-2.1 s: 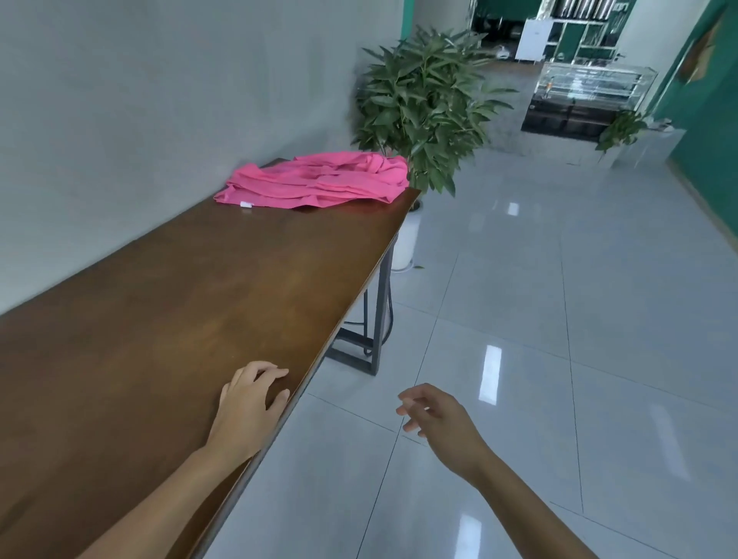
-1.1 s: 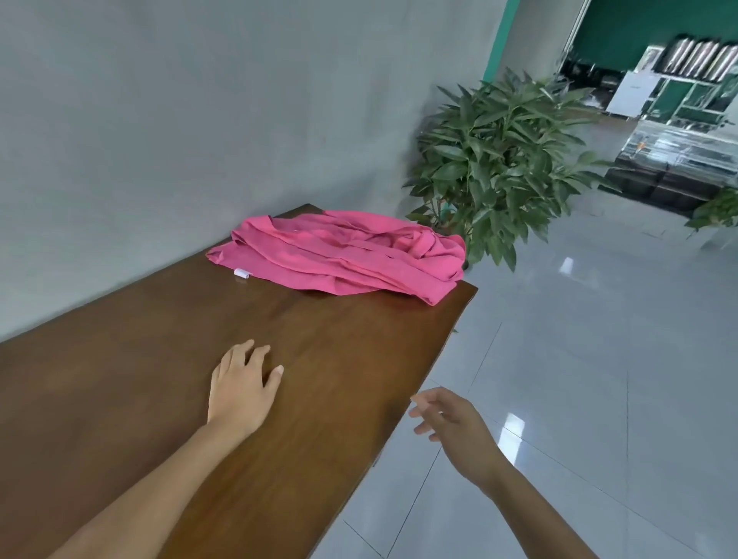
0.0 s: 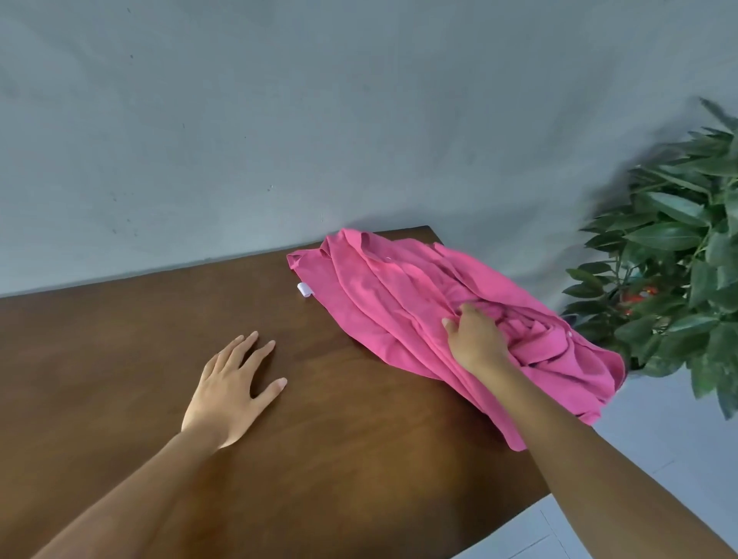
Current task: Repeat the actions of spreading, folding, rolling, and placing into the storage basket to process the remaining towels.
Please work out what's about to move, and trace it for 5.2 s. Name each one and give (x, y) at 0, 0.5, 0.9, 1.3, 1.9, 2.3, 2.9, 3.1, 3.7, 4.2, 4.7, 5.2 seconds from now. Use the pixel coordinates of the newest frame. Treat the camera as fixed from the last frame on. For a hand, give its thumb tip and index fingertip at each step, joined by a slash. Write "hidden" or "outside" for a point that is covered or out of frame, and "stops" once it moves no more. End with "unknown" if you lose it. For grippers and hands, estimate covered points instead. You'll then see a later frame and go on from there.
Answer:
pink cloth: (455, 317) (444, 321) (376, 347) (330, 379) (317, 424) (324, 514) outside outside outside outside hidden hidden
left hand: (281, 377)/(269, 338) (277, 374)/(267, 339) (212, 391)/(211, 347) (216, 405)/(232, 363) (201, 468)/(197, 486) outside outside outside outside outside unknown
right hand: (447, 316)/(461, 316) (414, 332)/(426, 356) (322, 425)/(342, 446) (271, 500)/(292, 522) outside outside/(342, 558) outside outside outside outside unknown

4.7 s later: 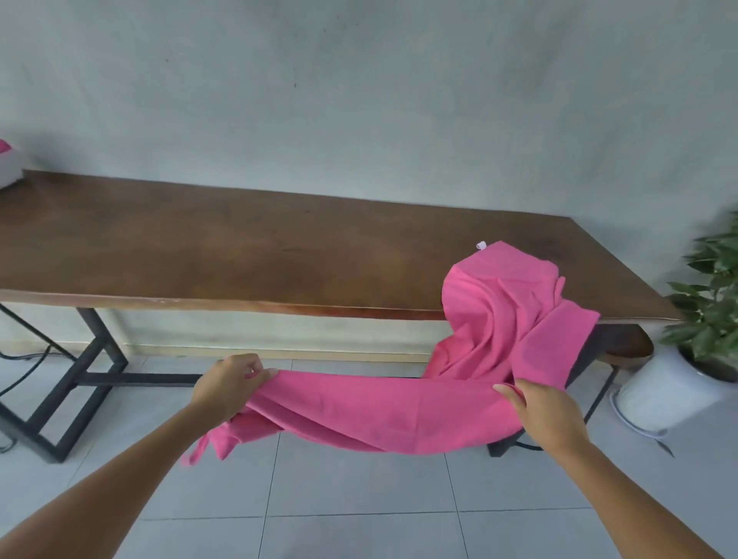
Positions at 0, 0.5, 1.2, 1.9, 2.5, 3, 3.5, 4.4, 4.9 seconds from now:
pink cloth: (444, 398) (365, 487) (343, 526) (322, 450) (312, 361) (320, 326) (336, 316) (326, 270) (321, 254)
left hand: (272, 369)/(256, 385) (244, 406)/(207, 430) (211, 412)/(162, 429) (214, 347)/(169, 355) (229, 282)/(202, 289) (239, 275)/(224, 274) (247, 262)/(236, 264) (265, 210)/(256, 210) (271, 192)/(252, 190)
right hand: (498, 390)/(529, 410) (507, 426)/(536, 451) (484, 407)/(524, 434) (445, 362)/(464, 376) (423, 292)/(434, 305) (414, 283)/(422, 287) (411, 270)/(420, 273) (393, 220)/(399, 222) (387, 205)/(394, 207)

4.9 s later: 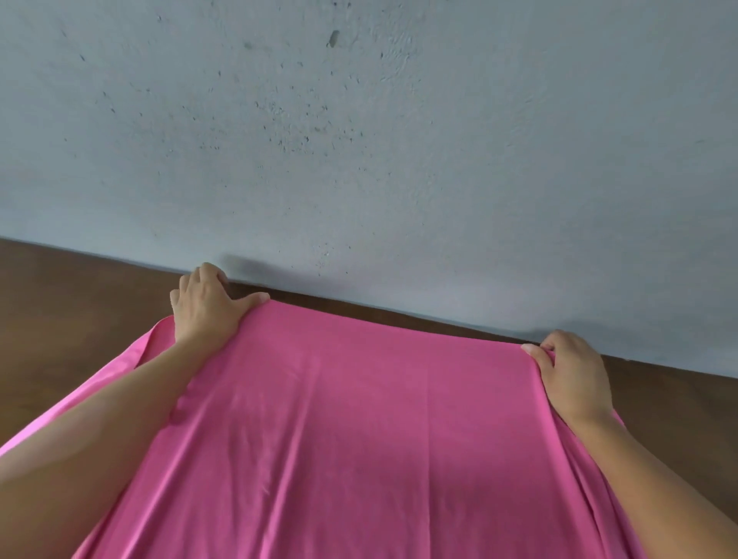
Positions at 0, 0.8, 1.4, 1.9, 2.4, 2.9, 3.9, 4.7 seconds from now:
pink cloth: (363, 444) (364, 457) outside outside outside outside outside outside
left hand: (267, 295)/(225, 290) (261, 295)/(212, 281) (193, 518)/(152, 489) outside outside outside outside outside
right hand: (530, 348)/(551, 362) (545, 337)/(576, 343) (499, 532)/(519, 527) outside outside outside outside outside

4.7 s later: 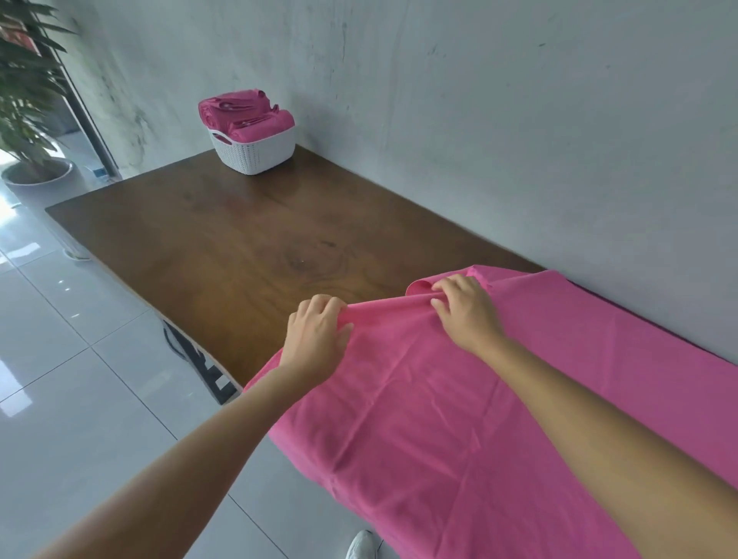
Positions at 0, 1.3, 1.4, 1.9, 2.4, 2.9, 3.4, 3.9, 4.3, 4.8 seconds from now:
pink cloth: (519, 415) (519, 383) (517, 385) (510, 390) (512, 405) (521, 444) stops
left hand: (346, 326)/(343, 313) (408, 220)/(419, 217) (410, 223)/(413, 216) (448, 252)/(441, 234) (452, 242)/(445, 223) (424, 278)/(417, 254) (362, 353)/(359, 317) (466, 444)/(451, 389) outside outside
right hand: (436, 300)/(438, 293) (498, 305)/(510, 304) (494, 308)/(510, 304) (495, 315)/(520, 313) (492, 308)/(517, 304) (499, 349)/(524, 342) (531, 462)/(560, 444) outside outside outside

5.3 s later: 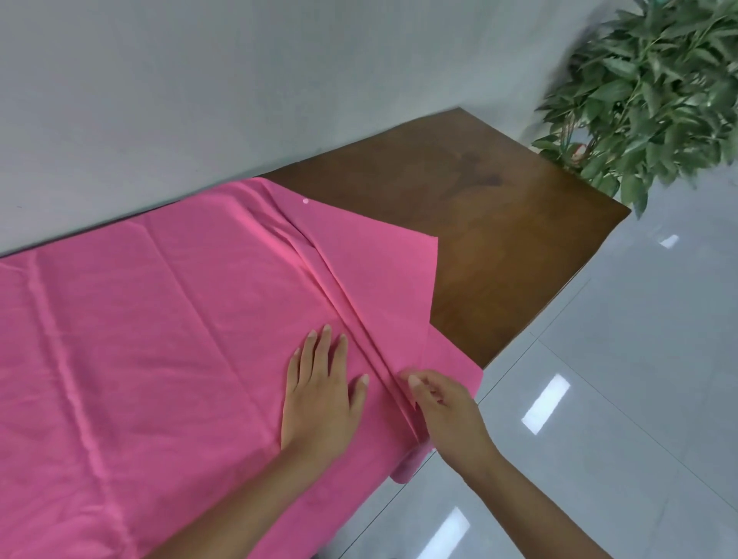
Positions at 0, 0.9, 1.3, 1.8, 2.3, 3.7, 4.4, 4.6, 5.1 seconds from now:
pink cloth: (213, 363) (248, 372) (268, 364) (274, 367) (281, 364) (346, 295) (319, 288) (319, 290) (307, 295)
left hand: (359, 376)/(337, 343) (362, 373)/(338, 337) (365, 372)/(340, 336) (384, 364)/(352, 345) (393, 366)/(352, 343) (377, 224)/(348, 207) (360, 220)/(331, 207) stops
right hand: (415, 379)/(398, 384) (481, 260)/(485, 264) (489, 238)/(493, 236) (472, 303)/(470, 275) (484, 273)/(476, 246) (428, 184)/(424, 173) (394, 154)/(398, 148) (386, 147)/(393, 142) (381, 138)/(385, 132)

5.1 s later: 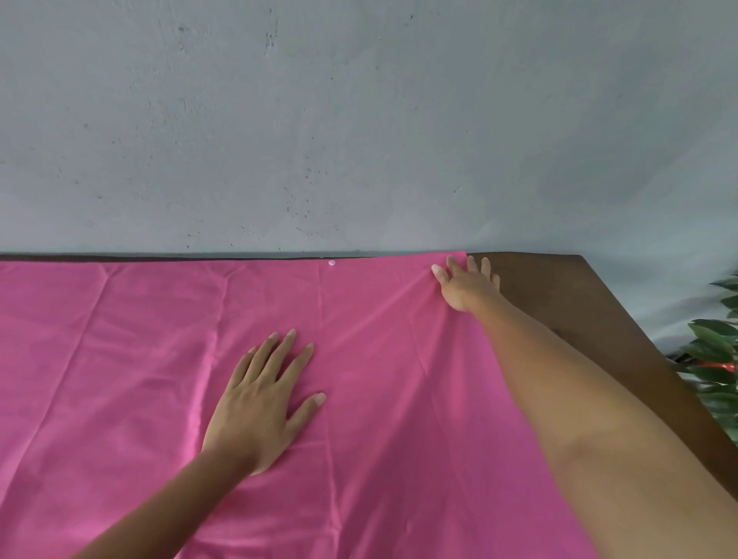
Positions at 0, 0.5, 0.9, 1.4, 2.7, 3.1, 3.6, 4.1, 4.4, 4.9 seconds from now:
pink cloth: (265, 409) (259, 443) (259, 443) (259, 443) (339, 437) (272, 466) (142, 473) (109, 495) (71, 484) outside
left hand: (319, 392)/(308, 344) (321, 394)/(308, 341) (323, 398)/(307, 345) (419, 437)/(411, 395) (514, 371)/(515, 375) (424, 376)/(418, 389) (220, 443)/(213, 456) (96, 475)/(70, 504) (37, 461)/(28, 473) outside
right hand: (438, 266)/(453, 257) (467, 363)/(477, 334) (549, 534)/(549, 466) outside outside outside outside outside unknown

